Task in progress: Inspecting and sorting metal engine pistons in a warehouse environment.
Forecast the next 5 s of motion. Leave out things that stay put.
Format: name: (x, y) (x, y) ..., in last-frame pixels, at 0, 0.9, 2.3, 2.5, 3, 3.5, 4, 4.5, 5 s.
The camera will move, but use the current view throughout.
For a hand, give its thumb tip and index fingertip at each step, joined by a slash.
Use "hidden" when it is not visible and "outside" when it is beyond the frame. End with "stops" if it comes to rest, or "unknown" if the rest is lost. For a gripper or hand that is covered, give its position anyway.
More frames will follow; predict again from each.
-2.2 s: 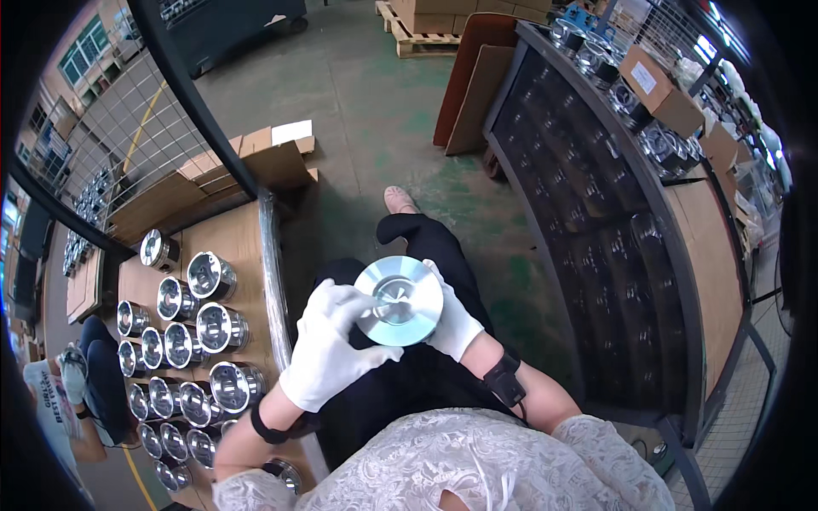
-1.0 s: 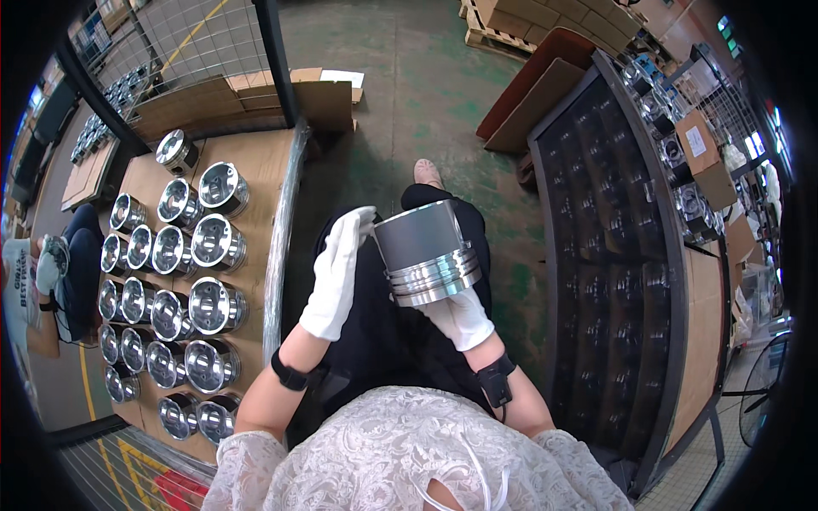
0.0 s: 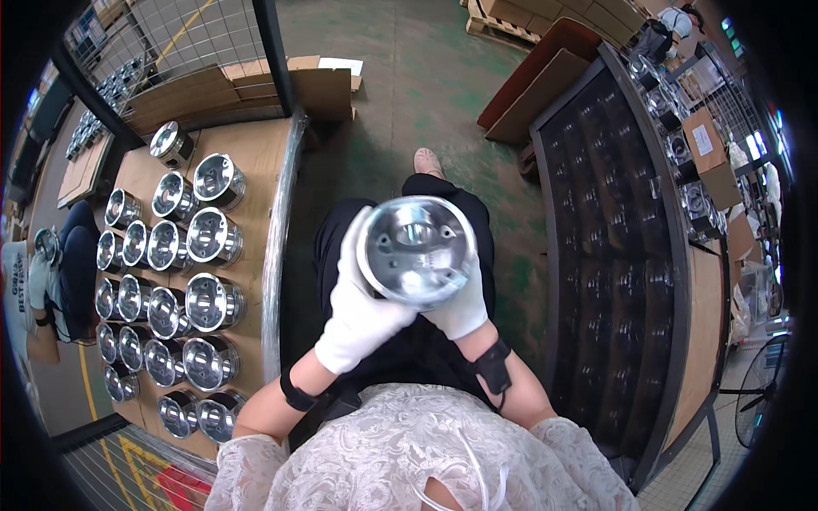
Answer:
metal piston: (415, 250) (160, 151) hidden (139, 197) stops
metal piston: (171, 143) (171, 143) (160, 152) (192, 132) (381, 235) (420, 287) (387, 259) (414, 257) (362, 267)
left hand: (410, 285)/(369, 220) (161, 155)/(163, 152) (180, 144)/(168, 135) (198, 136)/(184, 130) (348, 278)/(365, 254) (389, 265)/(402, 257) (323, 201)/(365, 214) (338, 234)/(354, 219) (333, 262)/(364, 247)
right hand: (461, 232)/(416, 221) (442, 200)/(411, 197) (418, 226)/(405, 224) (419, 230)/(406, 226) (432, 214)/(387, 212) (446, 237)/(401, 248) (430, 285)/(385, 268) (438, 248)/(414, 228) (400, 294)/(392, 233)

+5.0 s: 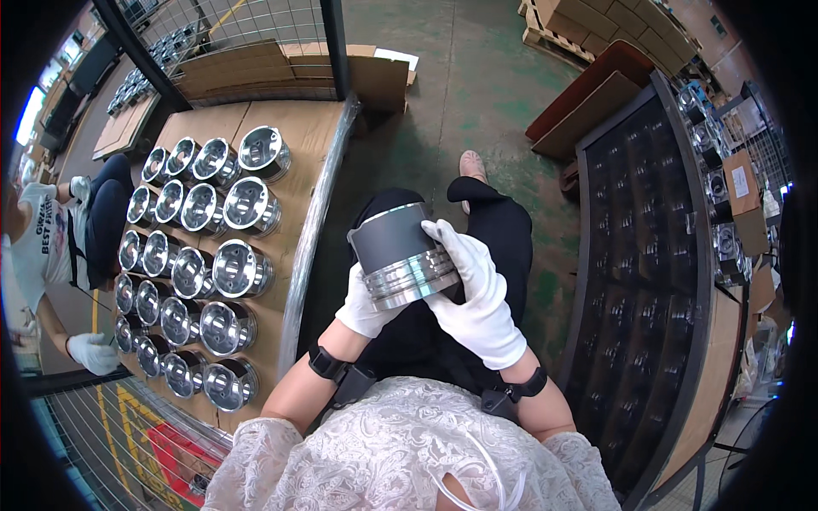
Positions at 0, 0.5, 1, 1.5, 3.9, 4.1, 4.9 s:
metal piston: (404, 255) (449, 278) (398, 286) (221, 401) hidden (210, 384) (210, 384)
left hand: (374, 246)/(406, 237) (448, 310)/(404, 234) (417, 325)/(402, 306) (216, 406)/(207, 395) (330, 274)/(326, 259) (412, 217)/(383, 157) (359, 254)/(366, 237)
right hand: (437, 288)/(441, 225) (481, 230)/(468, 226) (441, 239)/(396, 246) (366, 281)/(338, 296) (740, 110)/(746, 96) (712, 27)/(693, 4) (742, 194)/(760, 194)

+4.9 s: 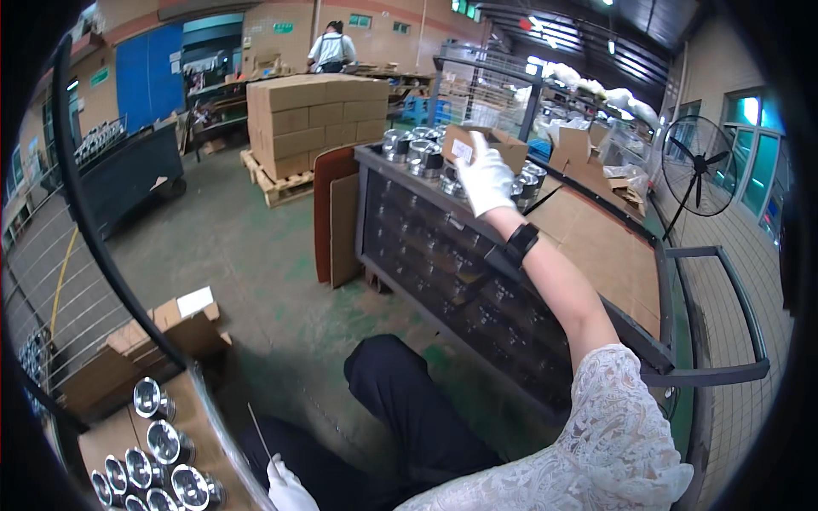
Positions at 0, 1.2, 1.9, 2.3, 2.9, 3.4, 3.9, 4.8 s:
small open cardboard box: (484, 151) (488, 151) (299, 212) outside outside hidden hidden hidden
thin metal rod: (261, 434) hidden (224, 457) outside (254, 414) (261, 427) (294, 391) (302, 216)
left hand: (282, 471)/(276, 457) (266, 477)/(267, 469) (257, 498)/(260, 491) outside (271, 456)/(268, 449) (263, 453)/(266, 454) (286, 419)/(284, 435) (277, 218)/(274, 229)
right hand: (461, 160)/(475, 137) (456, 156)/(465, 152) (344, 217)/(344, 201) (223, 507)/(206, 506) (279, 398)/(275, 396) (306, 396)/(302, 397) (373, 334)/(371, 353) (513, 164)/(512, 167)

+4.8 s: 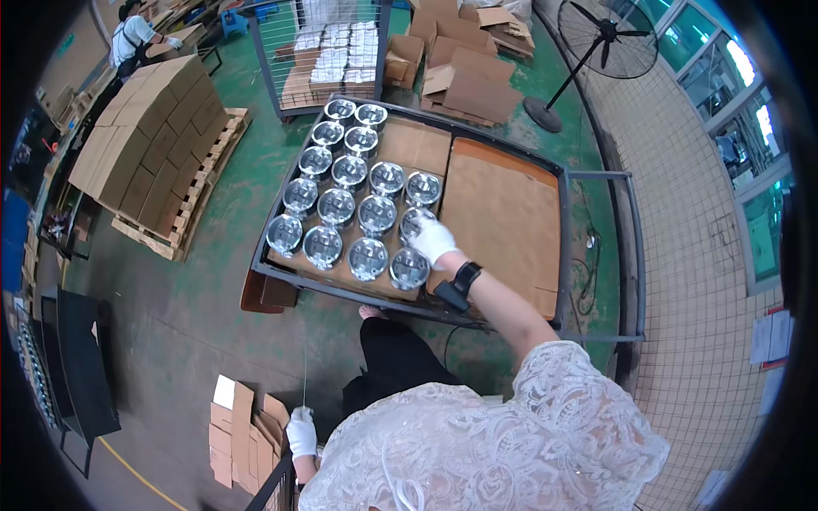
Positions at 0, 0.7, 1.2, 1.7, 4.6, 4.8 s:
pair of metal pistons: (421, 207) (424, 217) (439, 176) (405, 142) (401, 133) (401, 133)
left hand: (305, 410)/(306, 411) (308, 404)/(308, 412) (307, 430)/(310, 438) (305, 420)/(307, 430) (349, 449)/(351, 452) (333, 435)/(335, 436)
right hand: (413, 236)/(412, 226) (418, 219)/(418, 215) (440, 176)/(439, 175) (405, 142)/(405, 141) (408, 282)/(417, 275) (428, 280)/(426, 284)

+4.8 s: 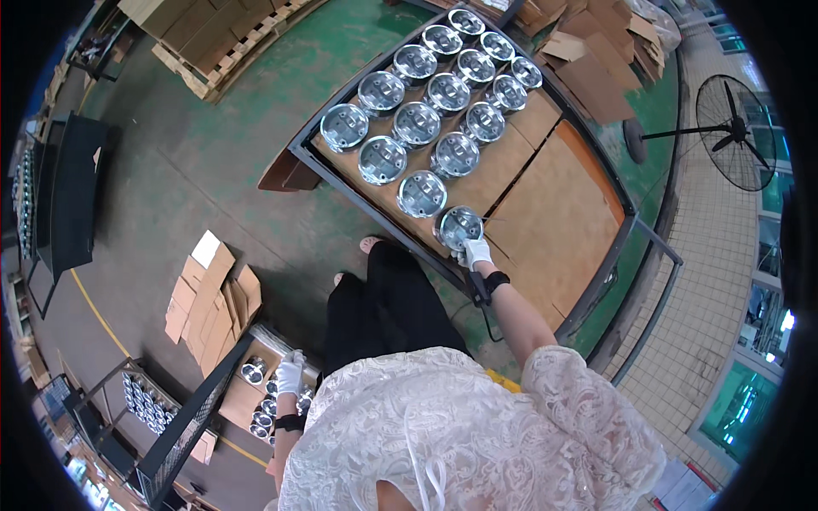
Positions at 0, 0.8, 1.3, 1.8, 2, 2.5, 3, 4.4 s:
metal piston: hidden (274, 394) (274, 394) (268, 369) (272, 388) (333, 375) (512, 299) (487, 193)
metal piston: hidden (299, 405) (299, 405) (290, 391) (300, 405) (315, 406) (320, 378) (511, 156)
left hand: (299, 351)/(300, 350) (365, 394)/(372, 391) (345, 405)/(350, 399) (305, 382)/(307, 380) (304, 387)/(303, 387) (309, 393)/(312, 395) (315, 366)/(305, 361) (498, 179)/(502, 174)
right hand: (461, 237)/(456, 239) (347, 249)/(349, 248) (267, 367)/(268, 362) (287, 366)/(287, 364) (282, 382)/(279, 380) (341, 383)/(344, 365) (497, 294)/(501, 290) (500, 228)/(500, 220)

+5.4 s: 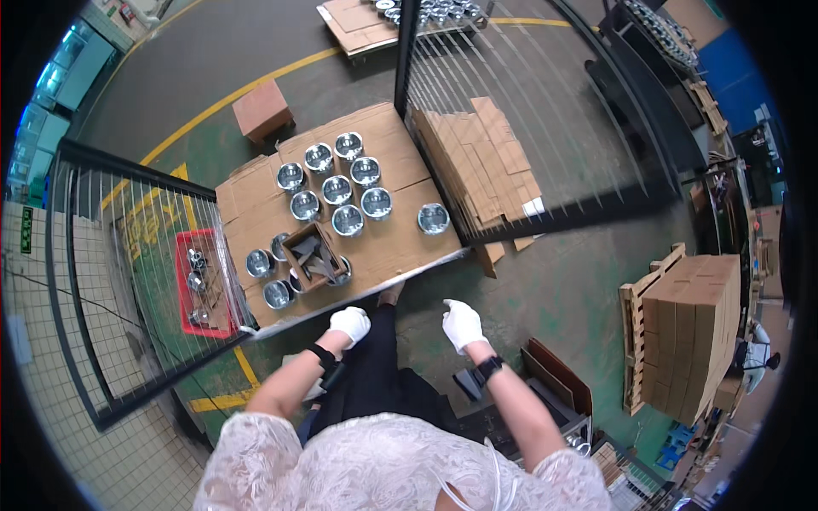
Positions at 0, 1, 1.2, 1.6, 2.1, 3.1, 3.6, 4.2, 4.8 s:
metal piston: (433, 218) (418, 325) (441, 366) (511, 441) outside outside outside outside hidden
metal piston: (376, 203) (369, 204) (407, 244) (445, 318) (573, 446) outside outside stops
left hand: (366, 319)/(363, 322) (387, 226)/(384, 221) (414, 252)/(404, 246) (451, 304)/(460, 291) (588, 426)/(589, 441) outside outside outside outside
right hand: (450, 311)/(447, 304) (415, 327)/(426, 326) (431, 364)/(437, 367) (518, 431)/(512, 426) outside outside outside outside outside

